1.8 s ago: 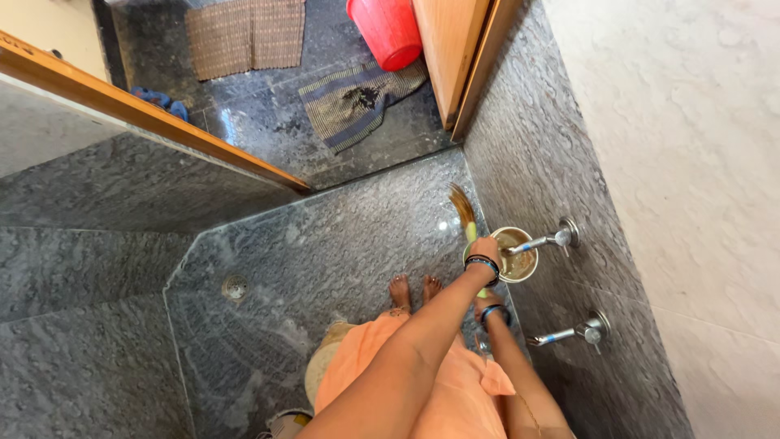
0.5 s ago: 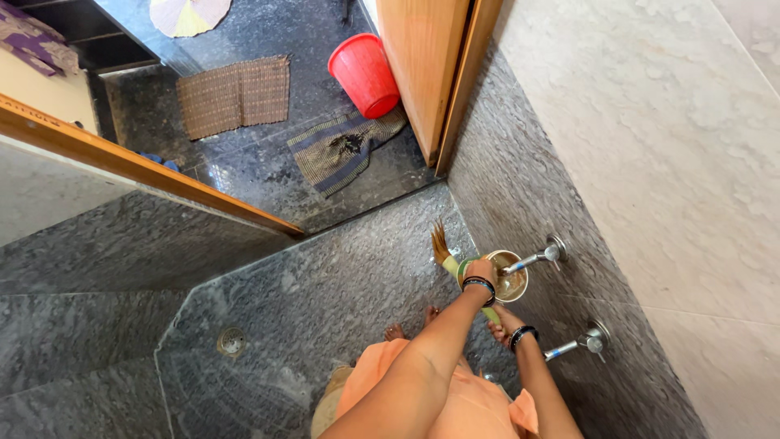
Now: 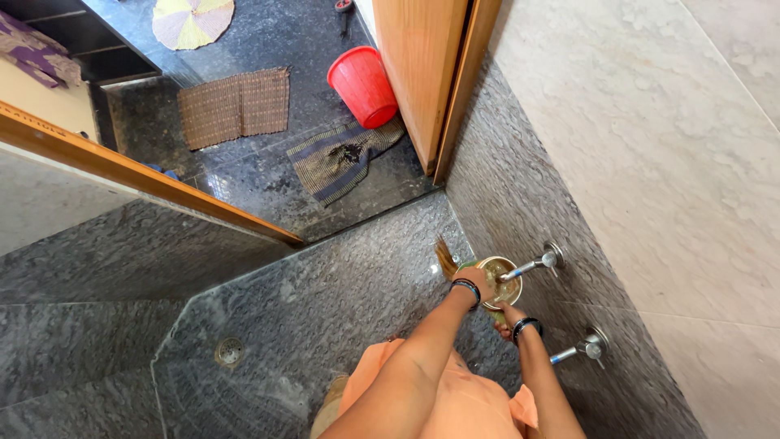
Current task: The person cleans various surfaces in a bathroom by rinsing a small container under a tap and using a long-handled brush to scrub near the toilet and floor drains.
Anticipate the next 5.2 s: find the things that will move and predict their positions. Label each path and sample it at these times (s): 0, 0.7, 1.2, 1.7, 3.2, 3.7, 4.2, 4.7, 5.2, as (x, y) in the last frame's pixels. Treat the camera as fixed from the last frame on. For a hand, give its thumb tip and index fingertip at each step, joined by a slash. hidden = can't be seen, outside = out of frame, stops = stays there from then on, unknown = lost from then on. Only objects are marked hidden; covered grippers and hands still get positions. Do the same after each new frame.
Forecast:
small white and green plastic tub: (495, 282) (483, 284) (464, 299) (439, 291) (403, 319) (452, 283) (476, 281) (487, 279) (496, 272)
green-handled broom: (459, 271) (468, 289) (472, 294) (457, 290) (446, 296) (429, 273) (428, 286) (432, 285) (439, 290)
left hand: (487, 287)/(480, 281) (487, 312)/(470, 287) (479, 300)/(458, 275) (449, 312)/(430, 285) (425, 316)/(398, 308) (445, 299)/(441, 286) (471, 302)/(465, 287) (484, 307)/(481, 290) (493, 297)/(493, 280)
right hand: (490, 297)/(484, 307) (494, 311)/(485, 315) (478, 308)/(475, 310) (468, 332)/(470, 328) (445, 345)/(448, 334) (451, 341)/(458, 321) (446, 337)/(450, 324) (454, 325)/(452, 332) (463, 314)/(460, 326)

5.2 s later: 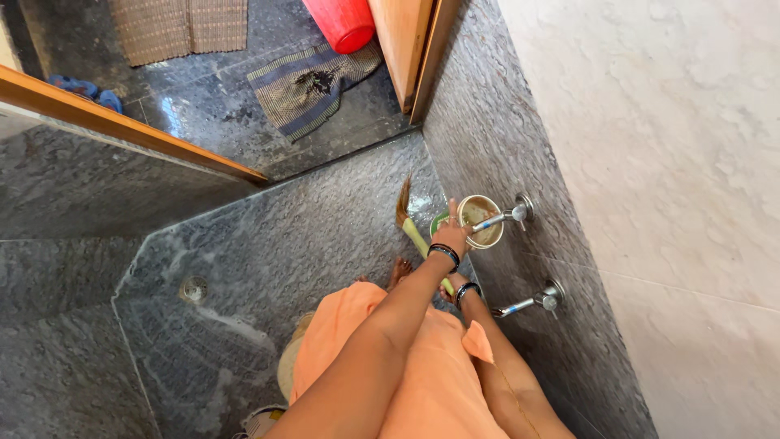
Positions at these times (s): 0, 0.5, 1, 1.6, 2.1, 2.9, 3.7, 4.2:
small white and green plastic tub: (474, 223) (475, 223) (461, 215) (454, 203) (446, 233) (444, 237) (450, 239) (448, 242)
green-handled broom: (416, 239) (416, 235) (406, 220) (412, 202) (429, 218) (419, 286) (387, 257) (398, 278)
left hand: (470, 247)/(471, 231) (485, 240)/(484, 232) (479, 238)/(485, 234) (475, 226)/(478, 224) (472, 250)/(474, 240) (468, 256)/(474, 239) (468, 257)/(477, 245) (470, 257)/(475, 245)
right hand: (438, 264)/(435, 275) (438, 255)/(436, 265) (422, 233)/(423, 241) (425, 240)/(436, 241) (435, 269)/(446, 271) (396, 311)/(386, 307) (361, 260)/(363, 264) (358, 277)/(370, 281)

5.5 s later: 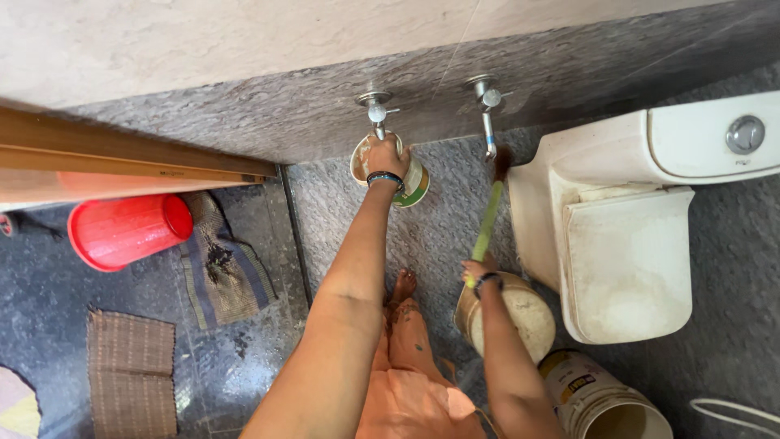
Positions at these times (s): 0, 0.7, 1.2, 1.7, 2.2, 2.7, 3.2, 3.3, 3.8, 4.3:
small white and green plastic tub: (391, 168) (382, 166) (380, 162) (374, 157) (370, 150) (375, 135) (374, 120) (373, 119) (375, 117) (413, 148)
green-handled broom: (490, 217) (457, 210) (410, 240) (419, 210) (379, 193) (358, 179) (355, 188) (350, 183) (369, 134) (382, 134)
left hand: (409, 150)/(394, 140) (403, 147)/(389, 136) (404, 145)/(390, 134) (401, 141)/(390, 133) (403, 140)/(394, 130) (402, 124)/(399, 114) (398, 105)/(396, 98) (397, 101)/(395, 96) (397, 115)/(387, 98) (425, 134)/(414, 128)
right hand: (456, 258)/(466, 249) (453, 271)/(460, 256) (426, 281)/(427, 249) (429, 252)/(426, 231) (424, 237)/(417, 214) (410, 197)/(411, 190) (415, 172)/(403, 159) (421, 168)/(408, 154) (454, 153)/(438, 139) (464, 155)/(448, 143)

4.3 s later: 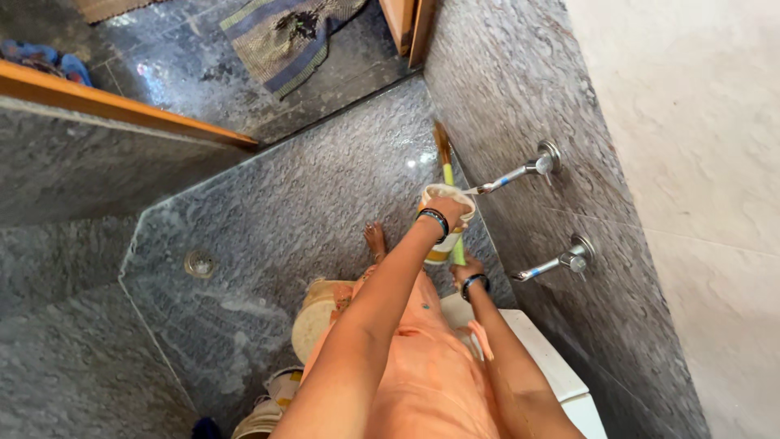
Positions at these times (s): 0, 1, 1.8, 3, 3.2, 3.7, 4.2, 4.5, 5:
small white and green plastic tub: (445, 217) (419, 204) (474, 180) (470, 173) (469, 173) (467, 175) (452, 176) (460, 177) (459, 177)
green-handled broom: (450, 183) (447, 195) (441, 179) (400, 169) (425, 166) (384, 174) (354, 184) (405, 177) (396, 183)
left hand: (461, 225)/(463, 213) (437, 219)/(443, 212) (469, 202)/(474, 205) (476, 190)/(475, 190) (479, 185)/(482, 184) (483, 186)/(493, 183) (471, 186)/(480, 187) (478, 188)/(486, 188) (476, 190)/(488, 184)
right hand: (450, 265)/(456, 247) (449, 260)/(458, 236) (453, 254)/(462, 231) (442, 231)/(444, 220) (422, 241)/(425, 230) (409, 242)/(413, 231) (400, 232)/(404, 222) (399, 257)/(403, 247) (423, 254)/(426, 245)

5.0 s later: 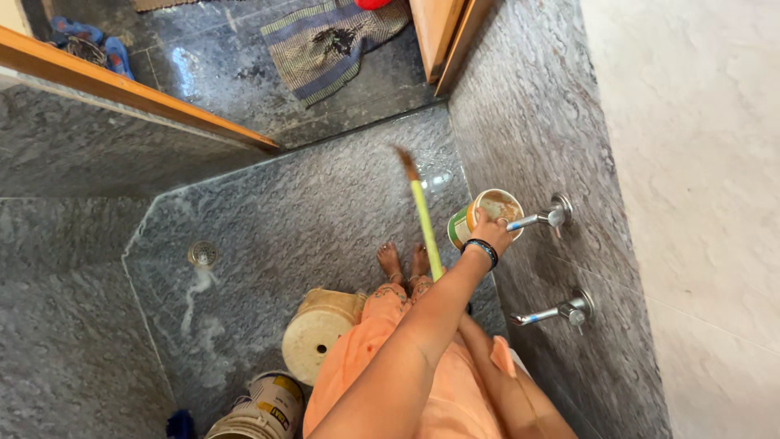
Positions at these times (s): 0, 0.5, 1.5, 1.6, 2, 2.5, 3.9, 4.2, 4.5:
small white and green plastic tub: (486, 218) (496, 229) (502, 235) stops
green-handled broom: (423, 213) (411, 235) (496, 261) (497, 263) (503, 264) (511, 263) stops
left hand: (502, 234)/(514, 229) (507, 242)/(511, 241) (505, 248)/(504, 249) (507, 246)/(505, 247) (513, 248)/(513, 245) (515, 249)/(515, 246) (512, 247)/(510, 246) stops
right hand: (440, 288)/(444, 278) (455, 298)/(459, 289) (494, 280)/(491, 285) (496, 277)/(493, 283) (506, 276)/(501, 282) (519, 276)/(510, 281) stops

